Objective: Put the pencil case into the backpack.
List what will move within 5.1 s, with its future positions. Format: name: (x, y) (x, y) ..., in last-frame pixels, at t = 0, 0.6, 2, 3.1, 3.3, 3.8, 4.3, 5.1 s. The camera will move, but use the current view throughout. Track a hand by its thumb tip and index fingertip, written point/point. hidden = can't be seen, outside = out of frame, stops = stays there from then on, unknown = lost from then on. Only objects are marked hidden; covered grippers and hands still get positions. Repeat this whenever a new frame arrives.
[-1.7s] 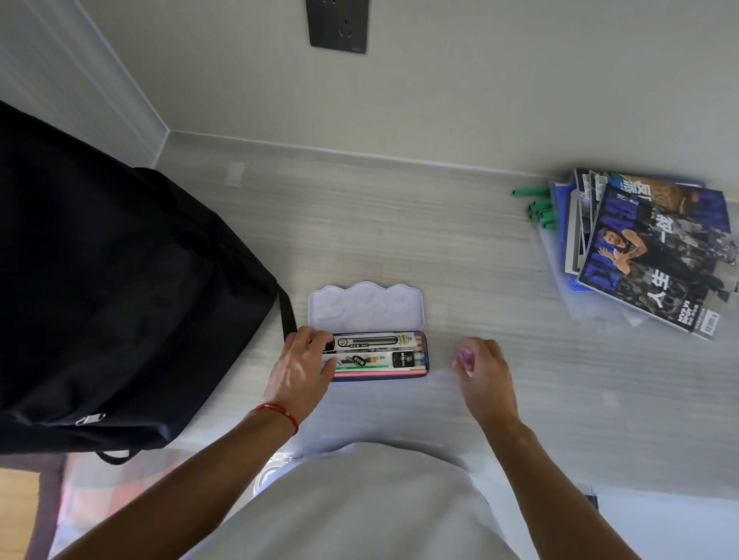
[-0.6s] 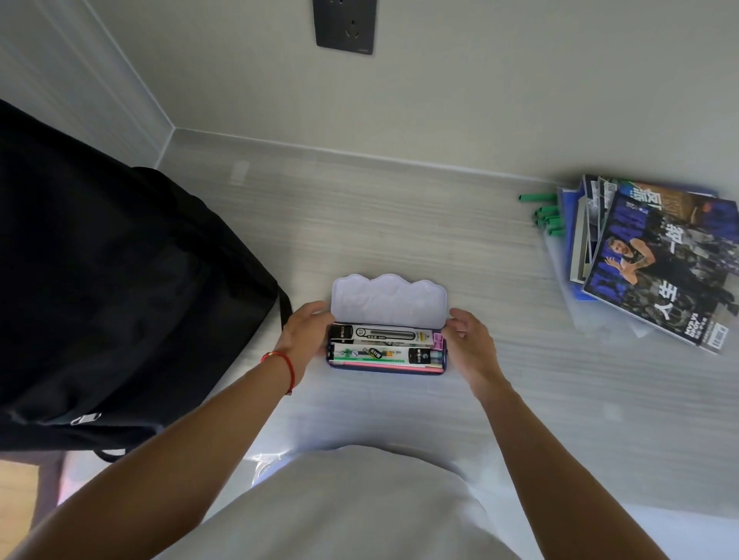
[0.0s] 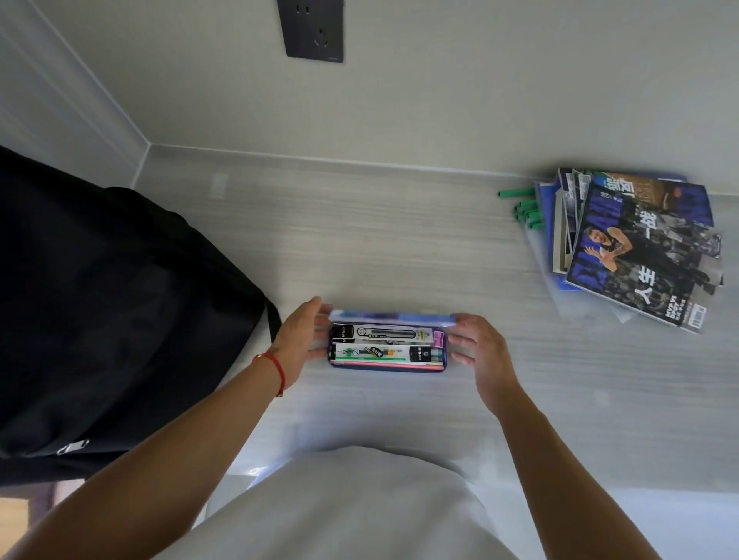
black Nike backpack: (104, 323) (104, 323) (104, 323) outside outside outside outside outside
left hand: (322, 299)/(336, 314) (337, 353)/(332, 348) (357, 360)/(334, 346) outside outside outside outside outside
right hand: (462, 326)/(449, 322) (437, 362)/(448, 348) (417, 368)/(445, 361) (9, 469)/outside outside outside outside outside

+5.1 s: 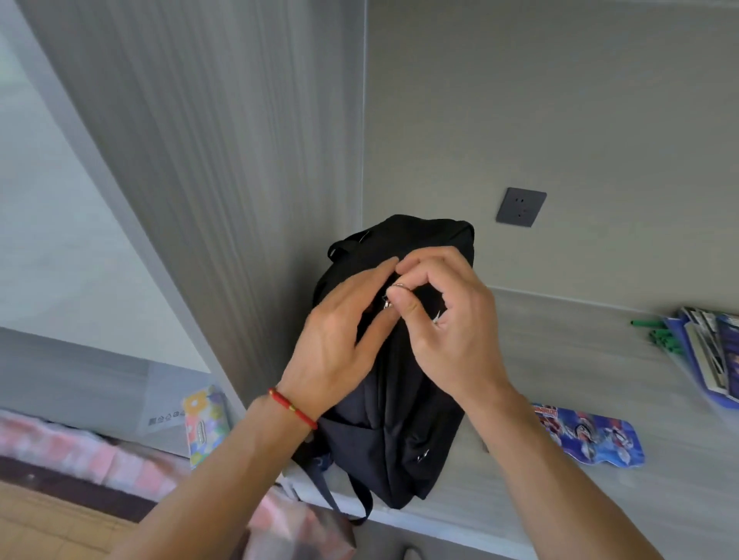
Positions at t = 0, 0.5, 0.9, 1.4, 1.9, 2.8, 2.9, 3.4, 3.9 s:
blue cartoon pencil case: (584, 436) (584, 436) (584, 436) (584, 436) (584, 436) (584, 436) (584, 436) (574, 436) (554, 422)
black Nike backpack: (390, 364) (390, 356) (391, 359) (372, 365) (380, 362) (377, 353) (368, 351) stops
left hand: (394, 307)/(395, 261) (373, 303)/(378, 275) (441, 241)/(440, 242) (416, 237)/(423, 233) (412, 233)/(415, 233) (403, 270)/(415, 263) (462, 307)/(477, 304) (545, 431)/(555, 420) (524, 414)/(533, 403)
right hand: (396, 285)/(399, 293) (450, 223)/(452, 230) (454, 217)/(456, 224) (459, 262)/(456, 263) (489, 263)/(474, 256) (501, 474)/(477, 442) (514, 469)/(495, 440) (599, 483)/(582, 433) (592, 459)/(575, 421)

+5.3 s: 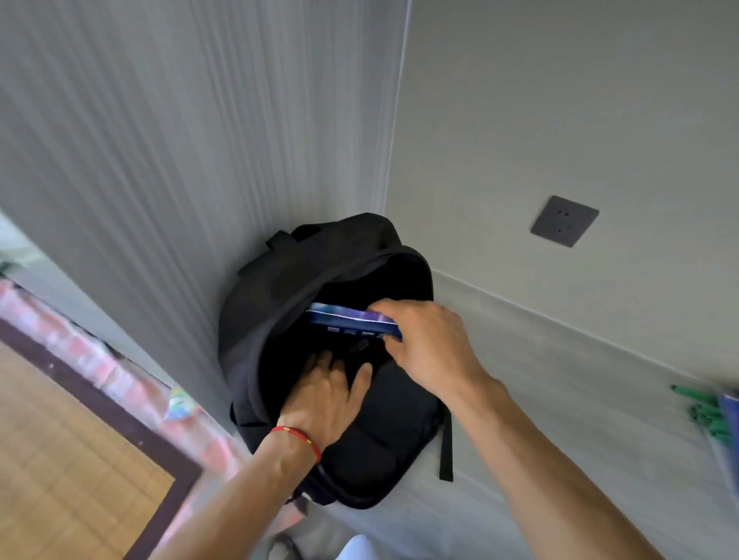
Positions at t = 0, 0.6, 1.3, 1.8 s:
blue cartoon pencil case: (358, 321) (319, 340) (337, 326) hidden
left hand: (344, 388)/(363, 350) (352, 377)/(347, 371) (315, 367)/(337, 352) (317, 365)/(339, 350)
right hand: (389, 332)/(369, 312) (342, 331)/(325, 320) (357, 337)/(324, 318) (347, 356)/(329, 343)

